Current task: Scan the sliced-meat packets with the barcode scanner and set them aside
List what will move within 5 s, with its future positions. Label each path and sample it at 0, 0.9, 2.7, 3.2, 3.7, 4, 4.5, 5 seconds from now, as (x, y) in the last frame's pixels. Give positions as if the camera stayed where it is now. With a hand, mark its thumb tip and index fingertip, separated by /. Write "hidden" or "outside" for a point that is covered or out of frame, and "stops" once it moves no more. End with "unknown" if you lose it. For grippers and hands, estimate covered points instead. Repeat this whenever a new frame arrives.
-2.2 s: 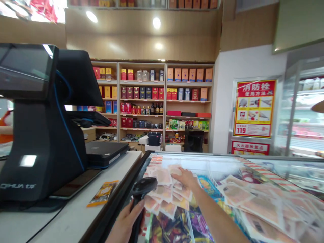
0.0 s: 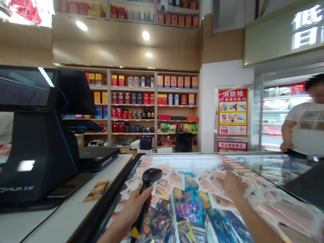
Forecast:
black handheld barcode scanner: (150, 180) (141, 186) (151, 181) (148, 177) (135, 179) (130, 185) (122, 189) (128, 187)
left hand: (154, 186)/(151, 197) (143, 192)/(140, 205) (153, 188)/(151, 201) (153, 182)/(150, 192) (140, 184)/(137, 195) (133, 190)/(131, 202) (126, 193)/(124, 206) (131, 193)/(129, 205)
right hand: (220, 176)/(225, 175) (176, 178)/(181, 180) unknown

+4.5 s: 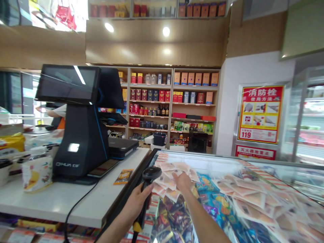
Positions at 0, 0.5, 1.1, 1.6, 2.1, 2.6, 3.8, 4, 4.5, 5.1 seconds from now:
black handheld barcode scanner: (150, 178) (156, 178) (175, 182) (186, 180) (211, 186) (179, 180) (146, 180) (146, 179) (156, 182) (173, 185)
sliced-meat packet: hidden (183, 170) (194, 174) (212, 178) (254, 193) (238, 187) hidden hidden hidden hidden
sliced-meat packet: hidden hidden hidden hidden hidden hidden (162, 180) (164, 179) (184, 173) (191, 173)
left hand: (154, 183)/(151, 194) (160, 184)/(157, 194) (178, 192)/(174, 202) (189, 188)/(187, 198) (216, 193)/(213, 205) (184, 186)/(180, 198) (151, 186)/(146, 197) (149, 186)/(147, 196) (160, 189)/(155, 201) (176, 195)/(173, 207)
right hand: (175, 173)/(180, 178) (191, 169)/(189, 170) (200, 165)/(197, 164) (219, 169)/(215, 167) (264, 182)/(258, 180) (232, 175)/(230, 172) (162, 192)/(164, 172) (161, 184)/(163, 178) (189, 169)/(189, 169) (196, 171)/(196, 170)

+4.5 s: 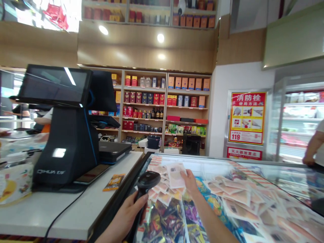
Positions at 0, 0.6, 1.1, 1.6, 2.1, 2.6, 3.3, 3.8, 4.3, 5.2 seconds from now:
black handheld barcode scanner: (147, 185) (164, 187) (166, 187) (168, 191) (136, 188) (147, 186) (152, 190) (159, 192) (165, 192) (155, 190)
sliced-meat packet: (176, 175) (183, 174) (202, 185) (217, 211) (225, 218) stops
sliced-meat packet: hidden hidden hidden hidden hidden (175, 190) (180, 184) (185, 179) (186, 176) (211, 202)
left hand: (151, 192)/(146, 204) (167, 197)/(164, 209) (169, 197)/(165, 208) (172, 202)/(171, 210) (138, 195)/(136, 207) (151, 195)/(146, 206) (156, 199)/(150, 211) (162, 201)/(159, 213) (168, 205)/(164, 214) (158, 201)/(156, 214)
right hand: (181, 171)/(182, 171) (189, 173)/(188, 172) (205, 180)/(206, 179) (221, 205)/(217, 201) (176, 177)/(176, 178) (175, 188)/(178, 187) unknown

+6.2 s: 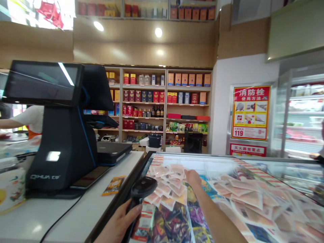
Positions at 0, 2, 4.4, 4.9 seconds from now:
black handheld barcode scanner: (141, 192) (168, 196) (154, 198) (165, 205)
sliced-meat packet: (178, 171) (204, 177) hidden hidden
left hand: (144, 203)/(143, 214) (172, 210)/(169, 222) (156, 210)/(153, 226) (168, 220)/(162, 237)
right hand: (186, 170)/(187, 176) (211, 173)/(210, 175) (194, 174)/(192, 173) (200, 176)/(198, 174)

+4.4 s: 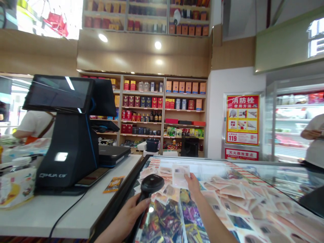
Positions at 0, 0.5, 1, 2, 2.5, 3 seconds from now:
black handheld barcode scanner: (150, 188) (158, 192) (154, 189) (137, 193) (135, 192) (139, 192)
sliced-meat packet: hidden hidden hidden (173, 193) (173, 197) (172, 171)
left hand: (151, 196)/(148, 210) (159, 201)/(155, 214) (155, 197)/(153, 210) (139, 202)/(134, 215) stops

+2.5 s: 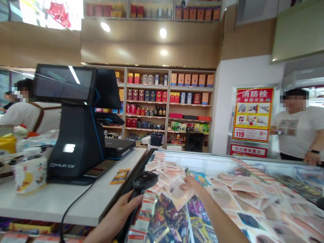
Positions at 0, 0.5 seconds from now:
sliced-meat packet: (180, 192) (180, 166)
right hand: (182, 188)/(184, 188) (185, 161)/(184, 162)

